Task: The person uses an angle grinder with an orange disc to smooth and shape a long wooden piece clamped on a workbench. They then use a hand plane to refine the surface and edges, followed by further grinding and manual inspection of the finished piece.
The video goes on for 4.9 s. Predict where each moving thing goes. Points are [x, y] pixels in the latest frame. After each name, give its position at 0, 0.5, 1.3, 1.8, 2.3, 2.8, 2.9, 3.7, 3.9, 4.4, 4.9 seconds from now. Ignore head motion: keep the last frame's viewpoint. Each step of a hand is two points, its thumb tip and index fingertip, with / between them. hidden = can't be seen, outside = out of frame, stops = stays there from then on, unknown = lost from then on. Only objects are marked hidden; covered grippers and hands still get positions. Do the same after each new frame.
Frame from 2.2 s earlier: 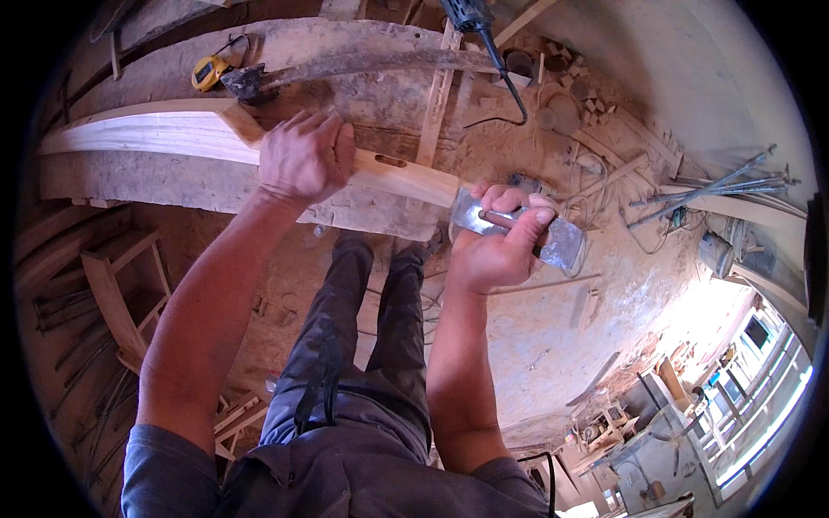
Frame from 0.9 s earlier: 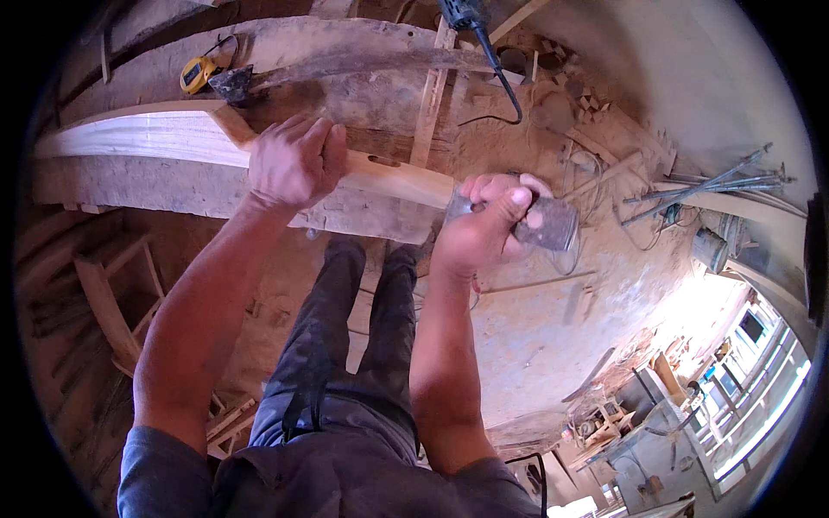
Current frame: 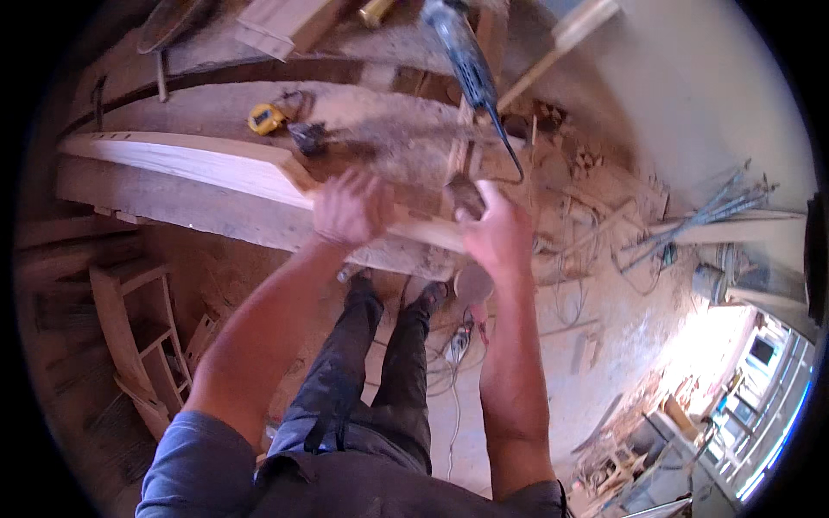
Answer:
long curved wooden leg: [269, 175] [256, 179] [259, 186] [271, 175] [277, 173] [275, 172] [274, 171] [280, 168] [274, 173] [274, 178] [238, 206]
flat steel plane blade: [468, 198] [395, 169] stops
brass ferrule sleeve: [377, 10] [377, 10] [395, 53] [533, 265] [520, 259] [498, 252] [493, 248] [483, 251] [477, 250] [477, 255] [483, 310]
left hand: [385, 189]/[375, 194] [395, 210]/[382, 209] [397, 221]/[385, 217] [381, 194]/[370, 200] [374, 186]/[365, 192] [372, 187]/[365, 191] [373, 186]/[365, 191] [378, 191]/[370, 198] [375, 192]/[367, 198] [384, 190]/[370, 198] [301, 263]/[276, 246]
right hand: [464, 213]/[477, 188] [398, 108]/[400, 81] [402, 71]/[414, 51] [538, 278]/[540, 257] [520, 267]/[524, 251] [500, 256]/[497, 242] [493, 253]/[491, 241] [496, 277]/[492, 260] [488, 272]/[486, 250] [489, 272]/[482, 256] [493, 340]/[490, 316]

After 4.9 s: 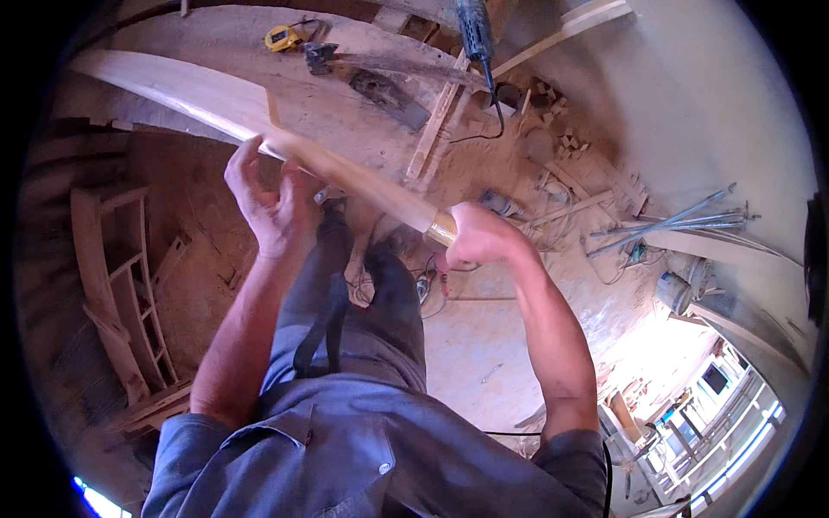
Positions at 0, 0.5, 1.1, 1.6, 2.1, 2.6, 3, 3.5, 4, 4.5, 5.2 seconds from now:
long curved wooden leg: [240, 109] [175, 145] [133, 129] [69, 182] [128, 190] [203, 132] [248, 101] [257, 116] [270, 118] [266, 110] [225, 96]
brass ferrule sleeve: [447, 231] [451, 314] [496, 355] [501, 415] [472, 388] [466, 264] [463, 218] [455, 225] [453, 217] [545, 221] outside
left hand: [290, 158]/[270, 141] [218, 151]/[234, 149] [251, 143]/[266, 130] [440, 425]/[481, 283] [416, 392]/[463, 295] [413, 242]/[434, 230] [395, 209]/[399, 163] [412, 226]/[391, 195] [418, 214]/[393, 192] [423, 214]/[407, 187] [430, 208]/[431, 195]
right hand: [453, 263]/[452, 242] [440, 343]/[436, 310] [495, 370]/[490, 279] [519, 407]/[506, 312] [458, 379]/[474, 326] [455, 276]/[462, 233] [461, 234]/[466, 198] [451, 247]/[452, 210] [453, 238]/[448, 207] [535, 232]/[549, 214] outside

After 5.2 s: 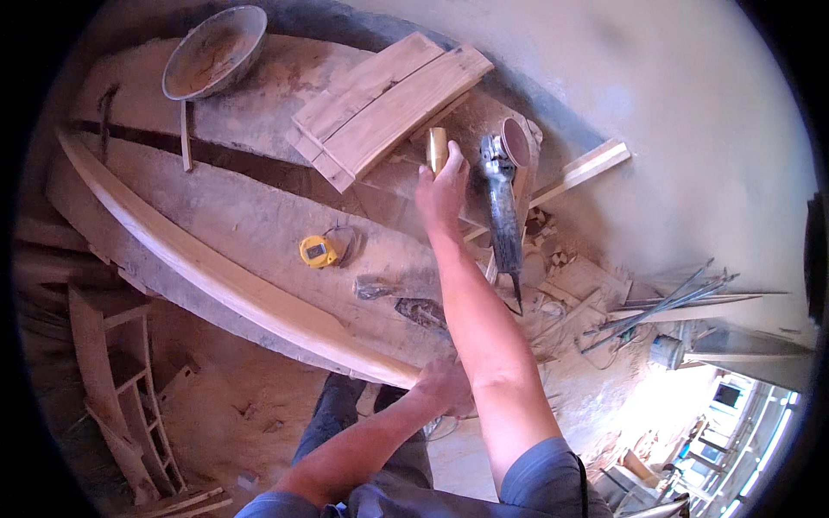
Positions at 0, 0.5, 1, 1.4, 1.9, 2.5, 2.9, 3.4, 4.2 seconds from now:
long curved wooden leg: [259, 300] [285, 324] [322, 335] [322, 335] [322, 335] [322, 335] [311, 331] [292, 310] [291, 311]
angle grinder with orange disc: [501, 194] [495, 199] [553, 363] [497, 464] [482, 478] [422, 447] [407, 435] [411, 434] [393, 429]
left hand: [467, 398]/[463, 381] [464, 397]/[453, 393] [486, 450]/[484, 429] [497, 467]/[493, 465] [486, 472]/[476, 480] [400, 445]/[421, 443] [331, 371]/[348, 343] [303, 322]/[321, 304] [300, 320]/[318, 305]
right hand: [425, 169]/[453, 144] [481, 207]/[503, 187] [549, 389]/[539, 362] [499, 488]/[479, 469] [472, 503]/[452, 481] [403, 487]/[396, 463] [388, 471]/[391, 445] [390, 469]/[391, 447] [374, 465]/[381, 449]

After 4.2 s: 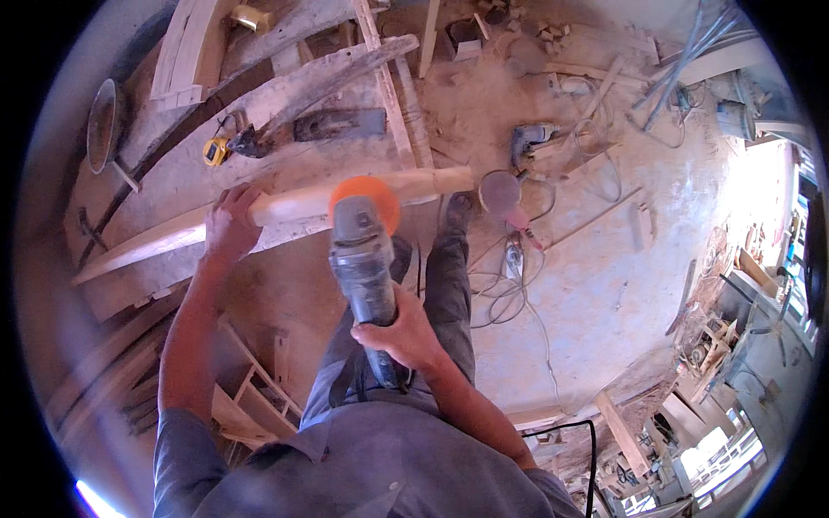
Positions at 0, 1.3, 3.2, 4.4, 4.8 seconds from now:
angle grinder with orange disc: [365, 273] [366, 278] [414, 274] [362, 270] [360, 273]
right hand: [358, 327]/[368, 305] [365, 334]/[374, 312] [391, 328]/[398, 306] [358, 326]/[364, 291] [356, 326]/[367, 294]

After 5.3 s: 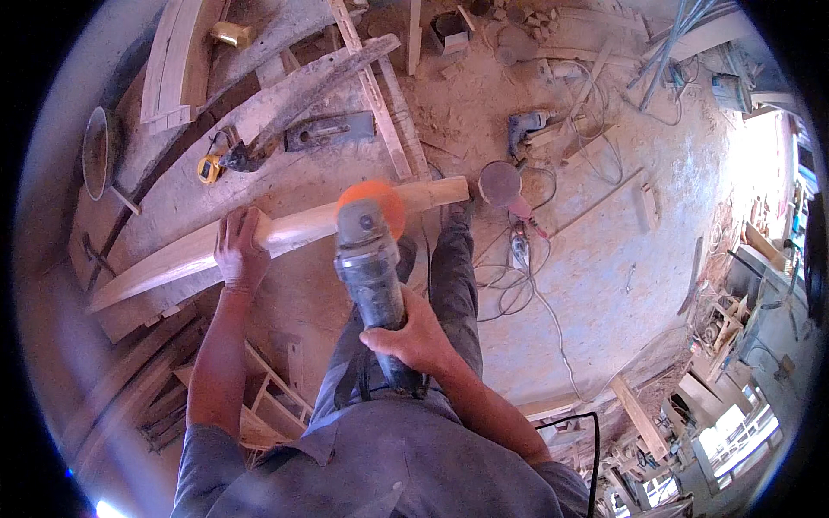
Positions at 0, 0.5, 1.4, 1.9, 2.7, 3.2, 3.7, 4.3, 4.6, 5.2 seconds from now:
long curved wooden leg: [238, 238] [241, 246] [243, 243] [242, 245] [241, 244] [241, 242] [235, 240] [230, 225] [225, 226] [229, 234]
angle grinder with orange disc: [370, 277] [465, 272] [400, 270] [405, 267] [412, 267] [426, 262] [442, 257] [501, 260] [450, 263] [494, 249]
left hand: [251, 234]/[255, 212] [257, 241]/[256, 212] [257, 241]/[253, 207] [259, 247]/[253, 209] [259, 245]/[259, 205] [259, 239]/[267, 200] [252, 246]/[263, 200] [250, 230]/[266, 190] [246, 237]/[261, 198] [249, 242]/[262, 207]
right hand: [367, 331]/[378, 302] [440, 330]/[443, 304] [394, 323]/[396, 292] [390, 316]/[395, 293] [398, 317]/[402, 290] [403, 318]/[408, 290] [423, 314]/[428, 288] [474, 313]/[475, 290] [424, 326]/[428, 294] [460, 301]/[462, 285]

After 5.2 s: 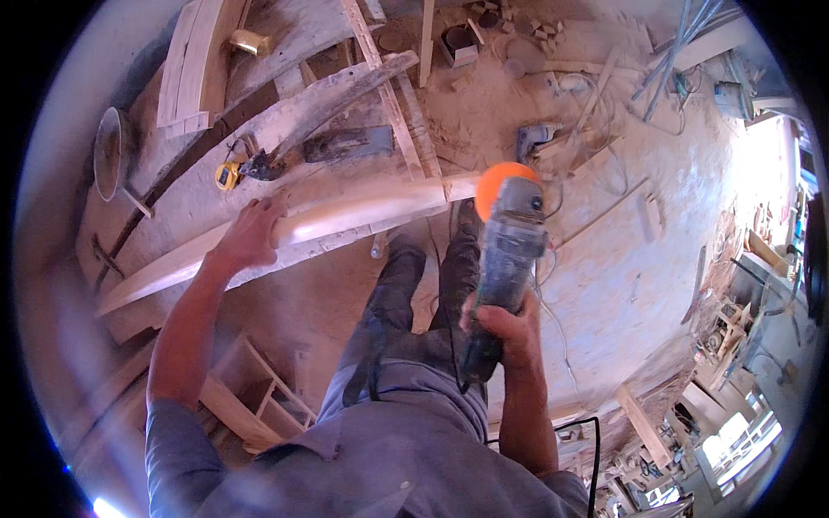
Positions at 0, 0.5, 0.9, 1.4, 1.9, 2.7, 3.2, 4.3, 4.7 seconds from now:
angle grinder with orange disc: [508, 260] [525, 272] [527, 274] [504, 274] [395, 278] [413, 262] [408, 275] [390, 271] [516, 270]
left hand: [266, 248]/[280, 214] [267, 225]/[285, 205] [288, 240]/[290, 200] [290, 240]/[289, 205] [290, 242]/[285, 201] [289, 243]/[288, 200] [283, 240]/[284, 202] [246, 253]/[279, 190] [243, 256]/[283, 190]
right hand: [476, 309]/[476, 295] [503, 318]/[497, 298] [505, 319]/[502, 296] [478, 323]/[478, 303] [389, 329]/[395, 301] [390, 289]/[393, 283] [400, 326]/[406, 297] [393, 321]/[394, 287] [491, 316]/[488, 291]

